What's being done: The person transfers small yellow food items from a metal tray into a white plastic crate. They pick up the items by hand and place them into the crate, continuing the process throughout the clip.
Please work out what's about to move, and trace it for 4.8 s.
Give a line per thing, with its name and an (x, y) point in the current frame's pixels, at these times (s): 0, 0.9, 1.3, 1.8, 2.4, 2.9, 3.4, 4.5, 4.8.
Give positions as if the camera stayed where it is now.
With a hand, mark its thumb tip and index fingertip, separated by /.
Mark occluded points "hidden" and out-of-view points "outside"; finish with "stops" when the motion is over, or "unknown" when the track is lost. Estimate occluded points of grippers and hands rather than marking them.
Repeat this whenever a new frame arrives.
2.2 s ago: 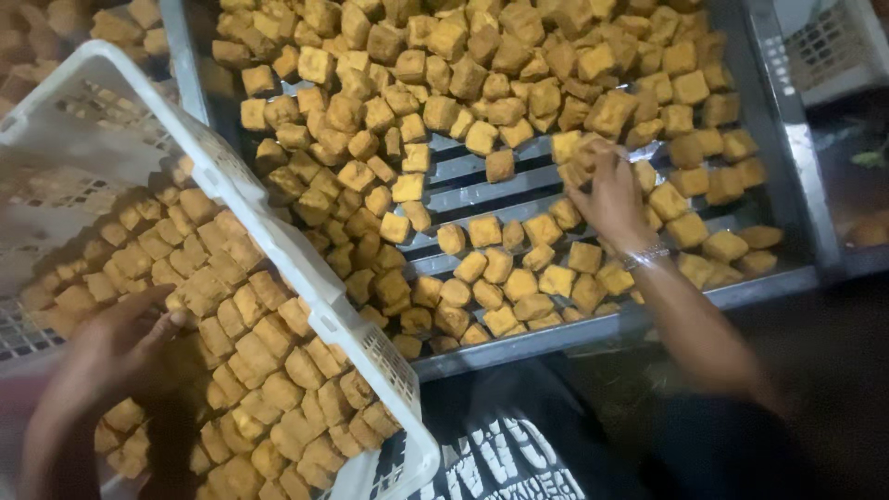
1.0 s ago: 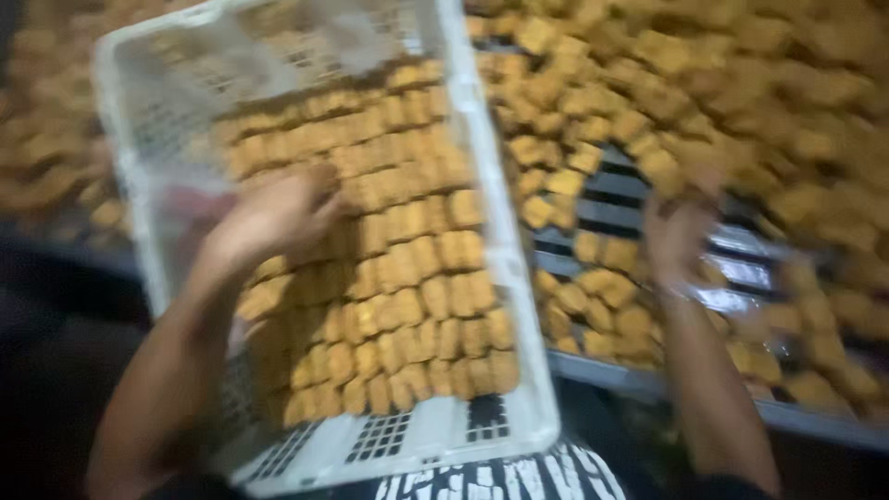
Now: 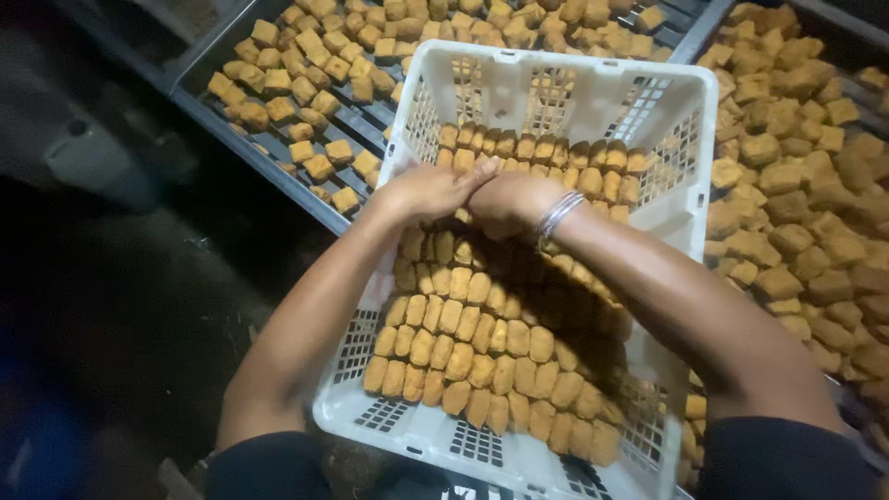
handful of fried tofu cubes: hidden (773, 278) (802, 317) (794, 304) (772, 319) (731, 299) (702, 307) (699, 163) (566, 170)
left hand: (493, 168)/(464, 198) (471, 171)/(453, 155) (469, 157)/(455, 153) (466, 164)/(454, 157) (462, 169)/(450, 161) (464, 177)/(447, 166) (466, 174)/(452, 161) (539, 162)/(539, 158) (560, 155)/(544, 173)
right hand: (496, 218)/(498, 219) (752, 286)/(761, 282) (781, 323)/(803, 311) (754, 313)/(797, 300) (730, 325)/(777, 309) (704, 318)/(750, 288) (683, 332)/(726, 295) (669, 212)/(677, 165) (576, 197)/(574, 186)

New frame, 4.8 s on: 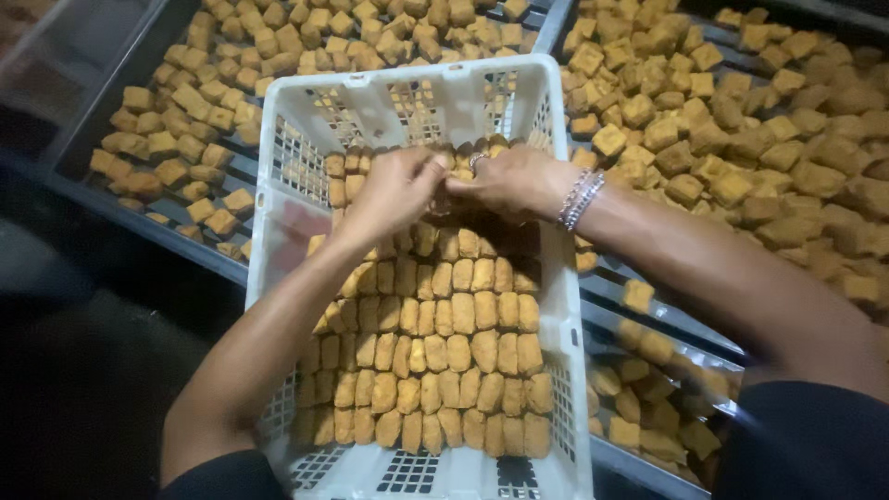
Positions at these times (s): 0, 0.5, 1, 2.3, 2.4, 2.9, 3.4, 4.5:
handful of fried tofu cubes: (458, 169) (450, 189) hidden hidden hidden hidden hidden hidden
handful of fried tofu cubes: hidden hidden hidden (838, 349) (854, 348) (818, 321) (837, 323) (754, 300)
left hand: (442, 158)/(437, 177) (435, 199)/(426, 186) (439, 211)/(427, 188) stops
right hand: (476, 193)/(475, 182) (476, 212)/(457, 197) (851, 240)/(888, 260) (818, 349)/(853, 339) (835, 353)/(862, 342) (787, 325)/(836, 305) (810, 334)/(850, 316) (721, 312)/(782, 290)

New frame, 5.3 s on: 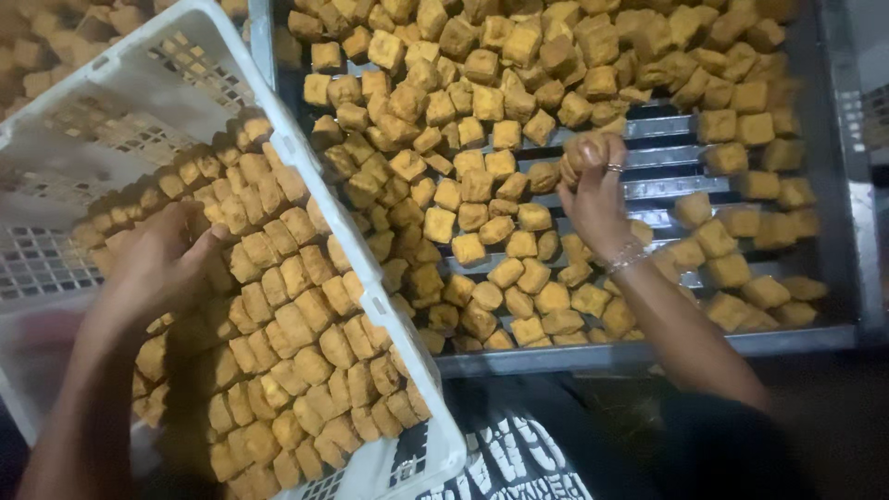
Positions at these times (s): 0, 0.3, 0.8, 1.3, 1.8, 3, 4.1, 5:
handful of fried tofu cubes: (583, 157) (588, 155) (557, 140) (568, 94) (90, 240) (185, 228) hidden hidden
handful of fried tofu cubes: hidden hidden hidden hidden hidden hidden (698, 163) (686, 217)
left hand: (222, 231)/(198, 211) (218, 230)/(193, 211) (198, 222)/(195, 207) (157, 217)/(151, 191) outside (155, 243)/(152, 269) (178, 257)/(163, 246) (200, 256)/(184, 256)
right hand: (560, 186)/(586, 141) (560, 180)/(604, 135) (537, 166)/(592, 119) (541, 126)/(622, 58) (117, 230)/(90, 204) (541, 39)/(536, 24) (691, 180)/(703, 150) (674, 243)/(687, 215)

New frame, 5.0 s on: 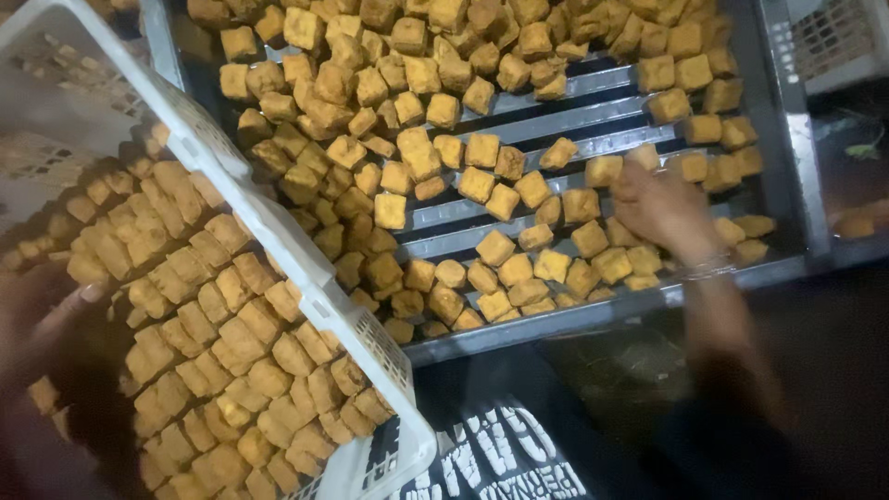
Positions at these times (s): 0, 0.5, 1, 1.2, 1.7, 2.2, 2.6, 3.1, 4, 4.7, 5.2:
handful of fried tofu cubes: (628, 183) (610, 160) (593, 184) (553, 170) (487, 193) (418, 155) (11, 204) (87, 182) hidden hidden hidden
handful of fried tofu cubes: hidden hidden hidden hidden hidden hidden hidden hidden (549, 176) (469, 149) (439, 133)
left hand: (101, 291)/(85, 292) (103, 283)/(88, 292) (102, 289)/(78, 290) (103, 288)/(65, 278) (90, 296)/(47, 295) (36, 282)/(18, 264) outside (51, 191)/(58, 177) (90, 212)/(60, 192) (81, 216)/(44, 191) (72, 216)/(31, 190)
right hand: (619, 212)/(629, 182) (586, 177)/(619, 148) (575, 209)/(601, 169) (538, 201)/(563, 164) (491, 228)/(500, 195) (413, 224)/(428, 148) outside/(106, 179) (114, 172)/(93, 156) (550, 184)/(551, 160) (473, 171)/(479, 141) (433, 163)/(445, 114)

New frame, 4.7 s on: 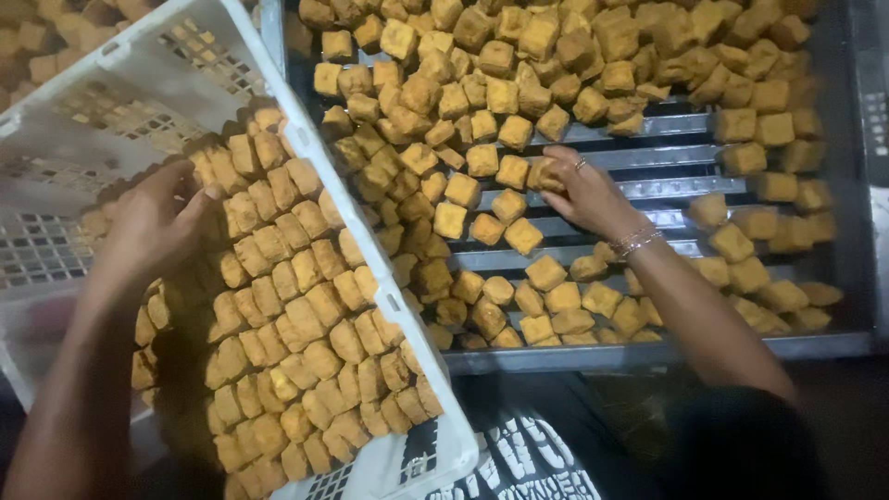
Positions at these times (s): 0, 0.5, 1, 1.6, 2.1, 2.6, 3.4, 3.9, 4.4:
handful of fried tofu cubes: (549, 174) (522, 156) (502, 195) (484, 191) (461, 181) (469, 173) (138, 203) (160, 200) hidden
left hand: (216, 191)/(187, 166) (211, 190)/(178, 164) (207, 189)/(175, 163) (212, 192)/(174, 157) (189, 184)/(160, 149) (106, 144)/(101, 125) (41, 158)/(76, 190) (112, 174)/(119, 206) (132, 190)/(120, 187)
right hand: (550, 194)/(559, 167) (512, 183)/(532, 139) (492, 224)/(496, 184) (469, 216)/(490, 180) (465, 215)/(457, 167) (465, 211)/(459, 168) (178, 191)/(179, 184) (203, 165)/(152, 156) (506, 237)/(511, 221)

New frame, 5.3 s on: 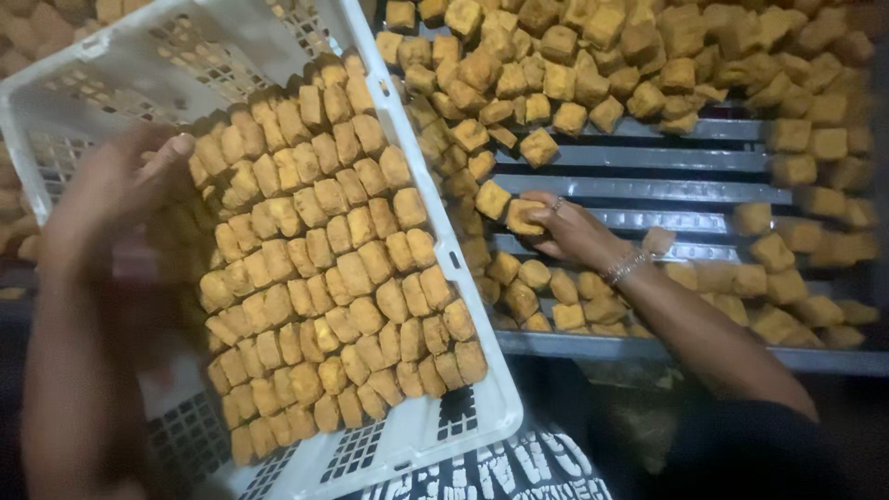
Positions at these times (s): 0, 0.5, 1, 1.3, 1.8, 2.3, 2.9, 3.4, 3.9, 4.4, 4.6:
handful of fried tofu cubes: (528, 217) (553, 154) (508, 126) (472, 108) (552, 136) (470, 10) (278, 65) (281, 90) (324, 54) stops
left hand: (191, 142)/(171, 133) (192, 136)/(173, 125) (190, 144)/(171, 133) (191, 152)/(168, 137) (181, 149)/(162, 134) (398, 171)/(364, 69) (235, 47)/(233, 47) (252, 85)/(242, 85) (266, 79)/(254, 71) (286, 67)/(268, 73) (279, 66)/(268, 69)
right hand: (528, 242)/(528, 209) (526, 182)/(549, 151) (486, 157)/(519, 119) (458, 146)/(475, 111) (531, 175)/(583, 103) (464, 117)/outside (302, 46)/(279, 56) (312, 62)/(298, 70) (721, 34)/(730, 30) (750, 154)/(748, 151) (724, 162)/(762, 135)

